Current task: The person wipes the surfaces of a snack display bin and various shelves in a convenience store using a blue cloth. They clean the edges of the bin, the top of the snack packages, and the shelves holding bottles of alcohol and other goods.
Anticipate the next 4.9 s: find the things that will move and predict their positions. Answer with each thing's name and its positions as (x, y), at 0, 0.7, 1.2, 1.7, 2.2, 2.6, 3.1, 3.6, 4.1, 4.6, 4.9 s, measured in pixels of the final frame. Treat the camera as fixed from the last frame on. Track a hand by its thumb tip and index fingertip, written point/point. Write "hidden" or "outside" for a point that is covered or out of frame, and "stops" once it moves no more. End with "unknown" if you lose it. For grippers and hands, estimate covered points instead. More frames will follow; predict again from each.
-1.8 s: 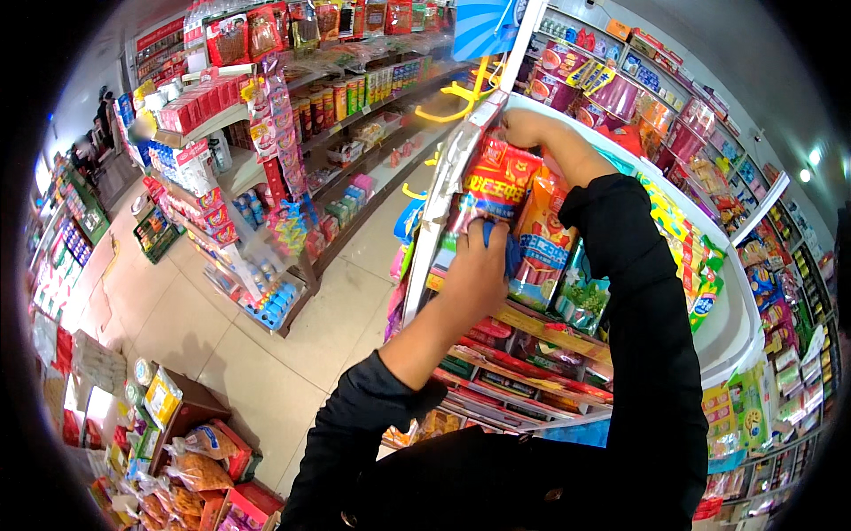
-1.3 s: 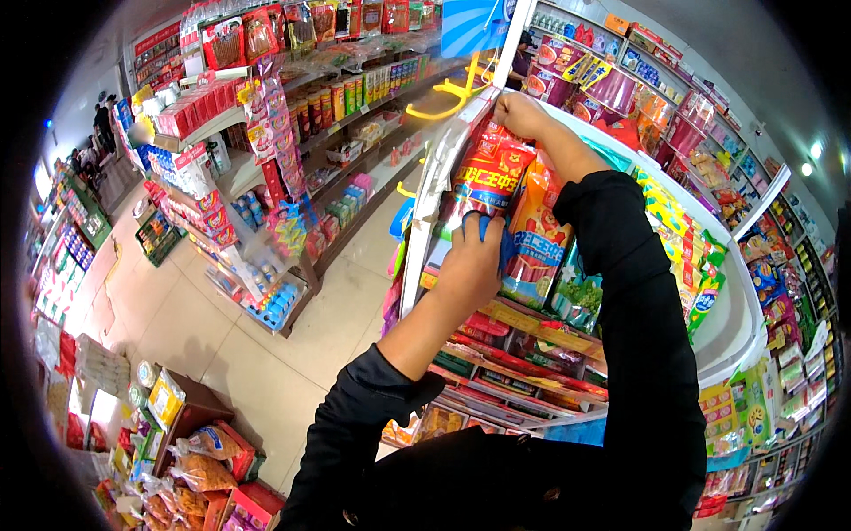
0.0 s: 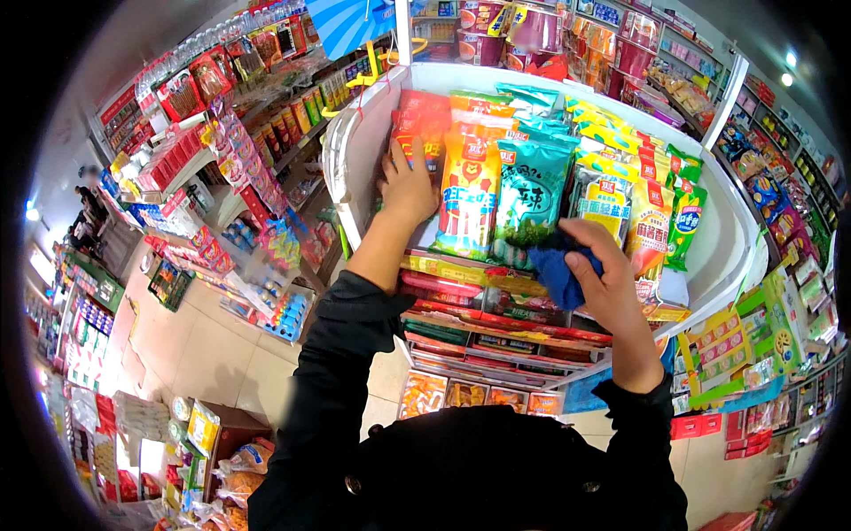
blue cloth: (561, 272) (461, 123) (480, 113) (477, 118) (464, 124) (458, 191) (377, 444) (288, 408) (272, 420) (202, 341) (208, 382)
left hand: (436, 187)/(417, 140) (441, 193)/(419, 146) (438, 191)/(422, 143) (445, 183)/(427, 144) (445, 187)/(423, 150) (431, 291)/(417, 255) (376, 415)/(383, 402) (260, 417)/(289, 397) (251, 391)/(244, 375) (207, 360)/(208, 358) (214, 359)/(216, 354)
right hand: (572, 254)/(568, 226) (453, 100)/(456, 96) (455, 95)/(466, 87) (455, 96)/(458, 88) (445, 73)/(459, 72) (449, 174)/(449, 164) (385, 450)/(366, 442) (303, 395)/(292, 388) (256, 398)/(257, 402) (194, 328)/(194, 336) (195, 371)/(192, 365)

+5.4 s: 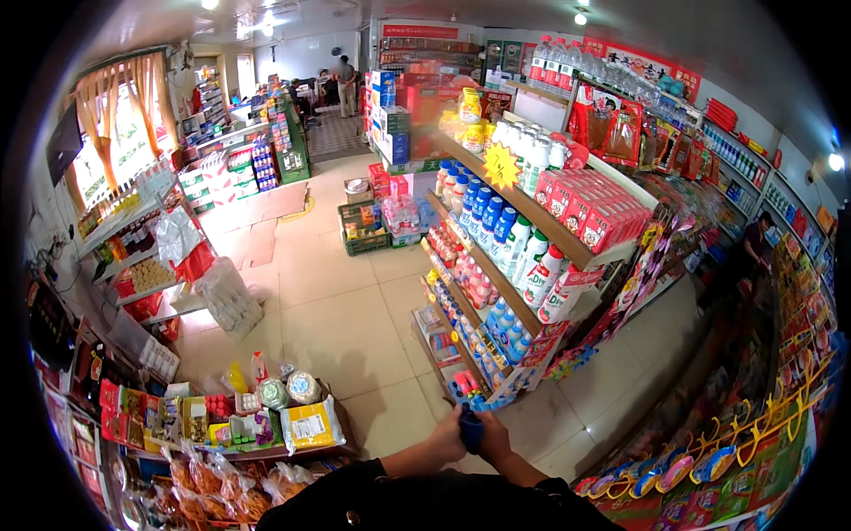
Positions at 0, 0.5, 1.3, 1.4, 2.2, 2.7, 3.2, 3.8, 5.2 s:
blue cloth: (469, 429) (489, 436) (479, 434) (480, 433) (485, 443) (520, 443) (519, 428) (503, 438) (399, 355)
left hand: (461, 405)/(475, 413) (475, 416)/(480, 414) (478, 420)/(471, 414) (482, 419)/(476, 412) (475, 406)/(466, 397) outside outside outside (393, 354)/(388, 351)
right hand: (468, 428)/(472, 415) (506, 412)/(494, 416) (498, 426)/(498, 421) (503, 424)/(501, 421) (501, 436)/(500, 432) (524, 421)/(514, 427) (522, 424)/(514, 431) (509, 428)/(503, 435) (401, 339)/(401, 337)

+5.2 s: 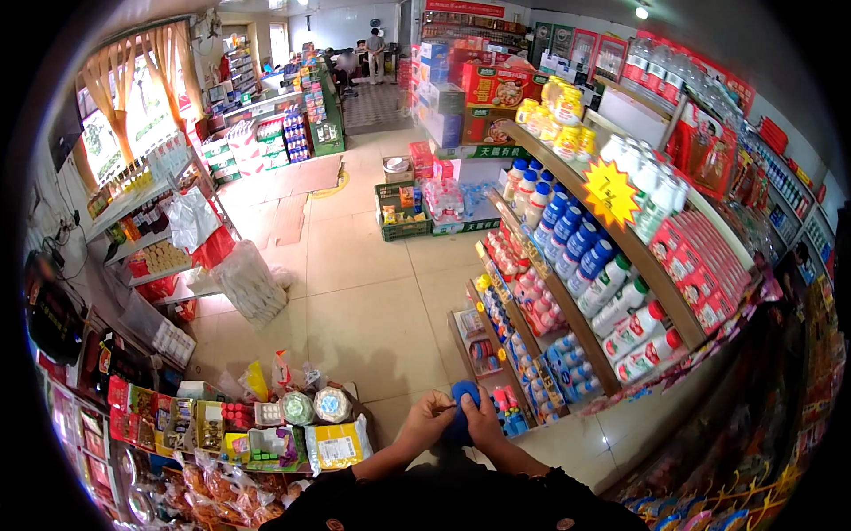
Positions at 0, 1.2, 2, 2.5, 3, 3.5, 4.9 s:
blue cloth: (461, 412) (374, 169) (344, 120) (363, 96) (364, 83) (380, 75) (386, 62)
left hand: (454, 410)/(449, 407) (347, 155)/(345, 153) (332, 121)/(330, 122) (360, 96)/(360, 97) (364, 78)/(364, 79) (378, 73)/(379, 74) (383, 61)/(385, 62)
right hand: (466, 394)/(464, 387) (377, 161)/(375, 159) (344, 118)/(344, 118) (366, 95)/(366, 94) (369, 83)/(369, 84) (383, 74)/(382, 76) (387, 60)/(387, 60)

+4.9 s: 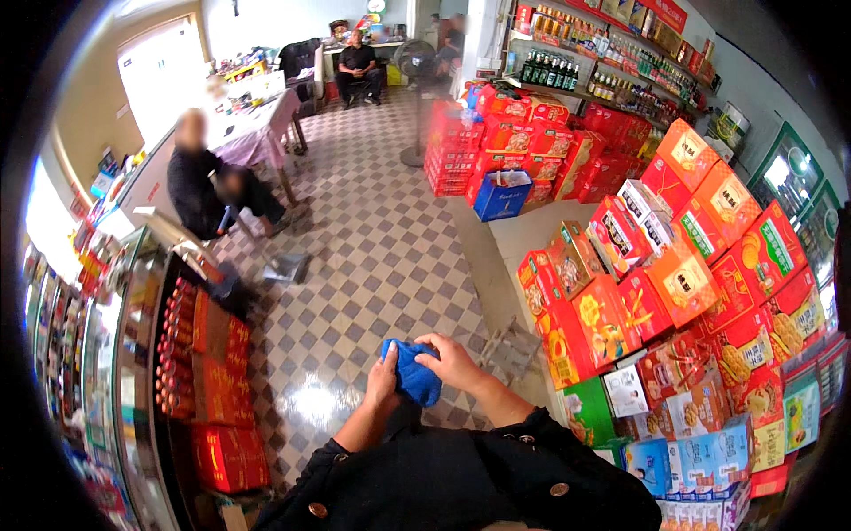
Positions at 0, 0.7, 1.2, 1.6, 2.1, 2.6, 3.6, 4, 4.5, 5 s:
blue cloth: (414, 372) (516, 186) (550, 143) (573, 132) (576, 115) (555, 111) (516, 87) (515, 91) (527, 94) (547, 96)
left hand: (391, 345)/(407, 347) (514, 173)/(521, 179) (541, 130)/(548, 135) (549, 116)/(551, 116) (548, 121)/(543, 123) (531, 117)/(521, 112) (524, 121)/(519, 123) (532, 119)/(527, 121) (531, 114)/(523, 112) (536, 102)/(529, 93)
right hand: (420, 358)/(420, 342) (515, 182)/(520, 182) (554, 146)/(554, 143) (575, 131)/(573, 128) (582, 110)/(575, 112) (554, 107)/(555, 105) (519, 93)/(515, 89) (520, 98)/(515, 92) (530, 99)/(525, 95) (549, 102)/(544, 97)

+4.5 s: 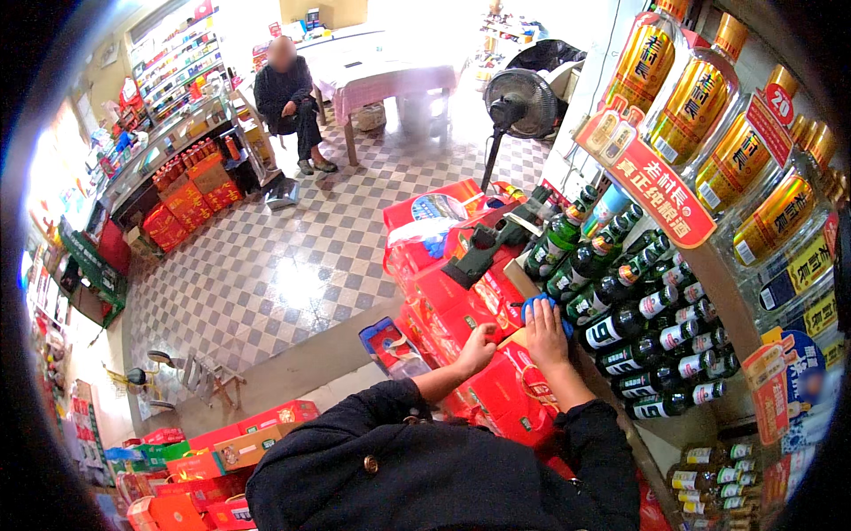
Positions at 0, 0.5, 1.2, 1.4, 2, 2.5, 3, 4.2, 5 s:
blue cloth: (543, 312) (580, 363) (637, 466) (636, 479) (632, 424) (664, 385) (663, 408) (664, 392) (674, 405)
left hand: (492, 345)/(494, 327) (532, 342)/(544, 312) (520, 342)/(535, 310) (520, 341)/(536, 310) (577, 421)/(603, 401) unknown
right hand: (530, 326)/(532, 306) (569, 377)/(570, 357) (628, 477)/(644, 459) (639, 480)/(658, 474) (631, 414)/(630, 409) (668, 370)/(675, 362) (679, 392)/(685, 388) (683, 382)/(689, 380) (681, 398)/(684, 395)

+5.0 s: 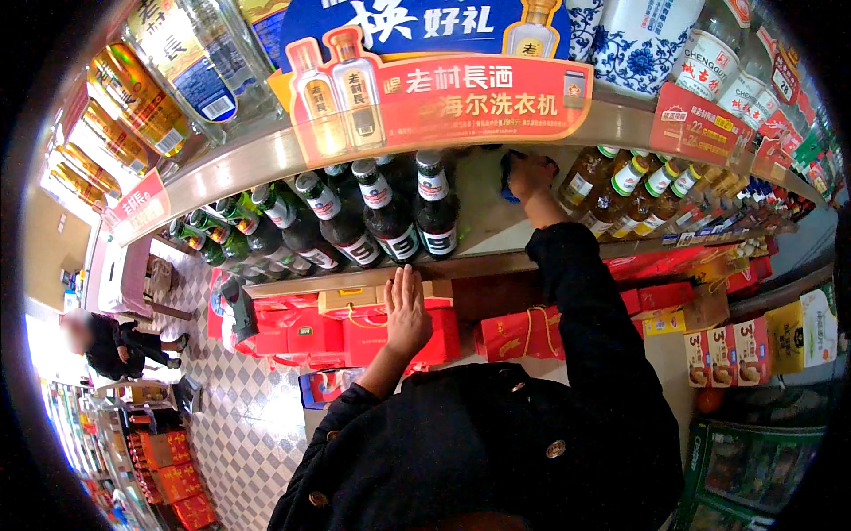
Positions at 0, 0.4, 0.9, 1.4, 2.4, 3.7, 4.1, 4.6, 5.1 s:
blue cloth: (515, 177) (506, 181) (485, 231) (519, 167) hidden (483, 224) (516, 235) (488, 240) (499, 194)
left hand: (422, 306)/(414, 273) (425, 306)/(416, 271) (456, 307)/(458, 276) (503, 289)/(509, 259) (500, 290)/(508, 261) (493, 295)/(510, 272) (471, 295)/(485, 285) stops
right hand: (511, 166)/(514, 159) (506, 187)/(508, 167) (500, 245)/(486, 232) (526, 161)/(528, 145) unknown

